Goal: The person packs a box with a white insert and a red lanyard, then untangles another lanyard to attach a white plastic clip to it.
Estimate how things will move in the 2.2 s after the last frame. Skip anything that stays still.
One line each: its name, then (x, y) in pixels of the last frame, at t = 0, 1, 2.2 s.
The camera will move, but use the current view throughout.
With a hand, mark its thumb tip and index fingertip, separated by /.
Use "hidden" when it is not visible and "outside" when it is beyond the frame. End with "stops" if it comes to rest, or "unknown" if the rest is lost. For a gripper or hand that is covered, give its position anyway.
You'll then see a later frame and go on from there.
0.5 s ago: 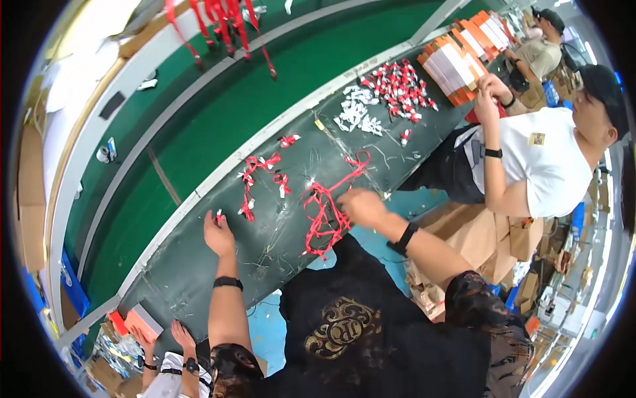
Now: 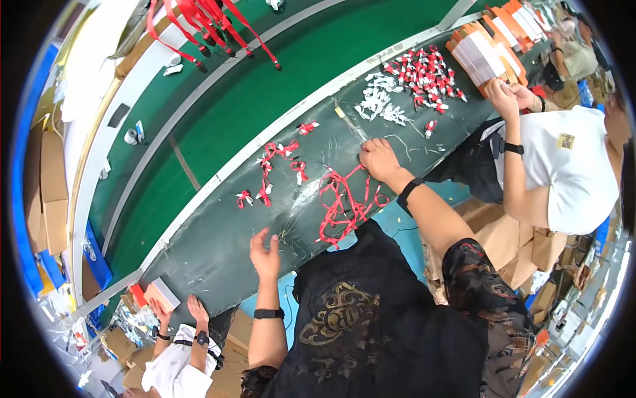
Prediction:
loose red lanyard: (354, 172) (315, 226) (306, 271)
left hand: (273, 237)/(265, 230) (262, 222)/(278, 220) (313, 251)/(323, 251)
right hand: (366, 163)/(364, 158) (335, 212)/(332, 210) (214, 243)/(261, 263)

